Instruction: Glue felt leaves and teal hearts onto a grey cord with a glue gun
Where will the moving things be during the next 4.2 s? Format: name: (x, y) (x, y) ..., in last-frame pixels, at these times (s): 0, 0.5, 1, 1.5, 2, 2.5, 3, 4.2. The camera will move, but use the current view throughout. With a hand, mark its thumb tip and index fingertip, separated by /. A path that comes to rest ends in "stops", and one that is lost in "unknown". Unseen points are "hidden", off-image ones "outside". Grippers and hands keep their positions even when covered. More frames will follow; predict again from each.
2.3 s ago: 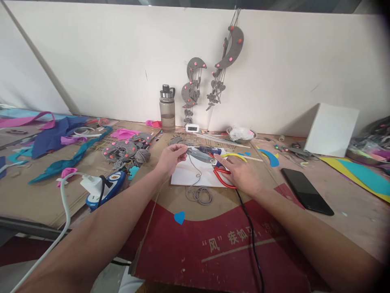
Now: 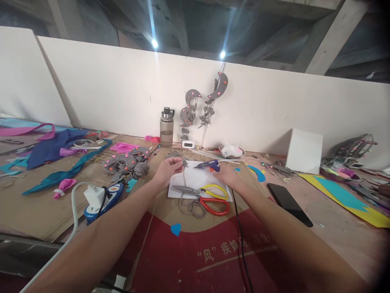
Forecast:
blue hot glue gun: (211, 165) (214, 157) (208, 161) (206, 162) (205, 163) (204, 163) stops
right hand: (214, 172)/(215, 170) (209, 172)/(206, 166) (203, 166)/(201, 164) (204, 170)/(201, 171) (202, 171)/(200, 172) stops

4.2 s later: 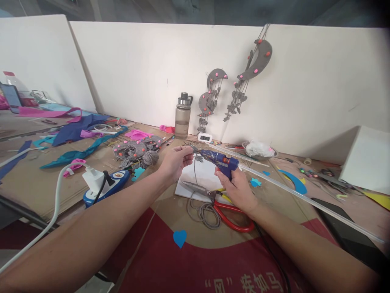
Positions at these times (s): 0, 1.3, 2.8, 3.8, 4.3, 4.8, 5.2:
blue hot glue gun: (222, 162) (223, 162) (229, 155) hidden hidden hidden hidden
left hand: (195, 149)/(191, 151) (194, 149)/(190, 151) (194, 148)/(190, 150) (206, 153)/(203, 149) (204, 155)/(200, 149) (204, 153)/(198, 148) (206, 159)/(201, 152)
right hand: (218, 171)/(216, 172) (218, 171)/(217, 171) (225, 162)/(224, 162) (210, 158)/(205, 152) (207, 154)/(205, 156) (207, 154)/(205, 153) (208, 158)/(208, 160)

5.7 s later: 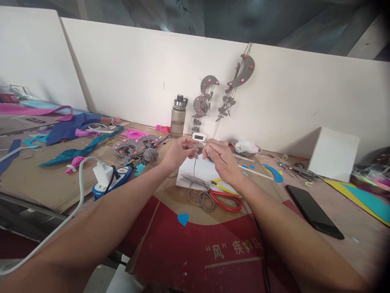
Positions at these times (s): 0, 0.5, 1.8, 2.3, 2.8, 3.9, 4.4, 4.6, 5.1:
red and yellow handled scissors: (212, 190) (212, 190) (212, 190) (212, 190) (212, 190) (208, 187) (226, 168) (227, 169) (228, 175)
left hand: (200, 150)/(196, 145) (202, 151)/(198, 145) (202, 153)/(199, 147) (197, 145)/(195, 143) (202, 150)/(200, 150) (195, 146)/(191, 146) (195, 144)/(190, 147) (201, 147)/(193, 150) (209, 155)/(203, 156)
right hand: (207, 147)/(205, 159) (204, 151)/(203, 153) (202, 152)/(204, 156) (200, 157)/(204, 167) (205, 151)/(204, 150) (226, 199)/(214, 181) (230, 178)/(224, 160) (227, 175)/(226, 163) (234, 180)/(230, 170)

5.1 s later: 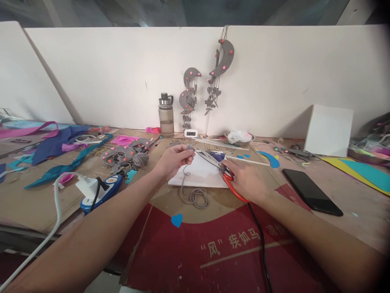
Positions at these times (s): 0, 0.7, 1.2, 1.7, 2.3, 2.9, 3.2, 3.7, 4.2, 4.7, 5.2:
left hand: (196, 152)/(190, 154) (197, 154)/(192, 157) (197, 154)/(192, 156) (195, 152)/(190, 155) (199, 157)/(196, 157) (196, 159)/(192, 160) (196, 159)/(192, 160) (195, 159)/(190, 161) (194, 158)/(190, 158) (192, 160)/(187, 159) (190, 161)/(185, 161)

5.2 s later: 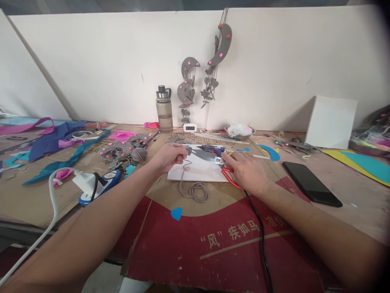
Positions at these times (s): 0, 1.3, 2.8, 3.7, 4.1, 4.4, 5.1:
left hand: (189, 155)/(183, 155) (191, 152)/(185, 152) (193, 153)/(192, 153) (193, 151)/(190, 155) (194, 151)/(190, 155) (193, 151)/(190, 156) (195, 150)/(190, 148)

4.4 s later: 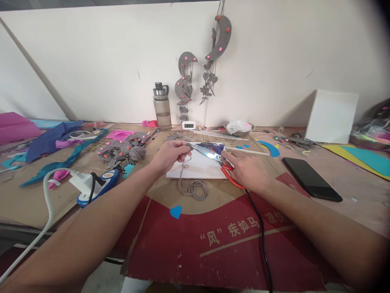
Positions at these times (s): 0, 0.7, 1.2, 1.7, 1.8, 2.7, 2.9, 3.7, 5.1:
left hand: (192, 148)/(188, 154) (193, 148)/(189, 146) (197, 149)/(192, 144) (200, 151)/(194, 147) (200, 152)/(194, 147) (201, 154)/(197, 148) (201, 153)/(197, 149) (199, 154)/(197, 152) (196, 148)/(195, 148)

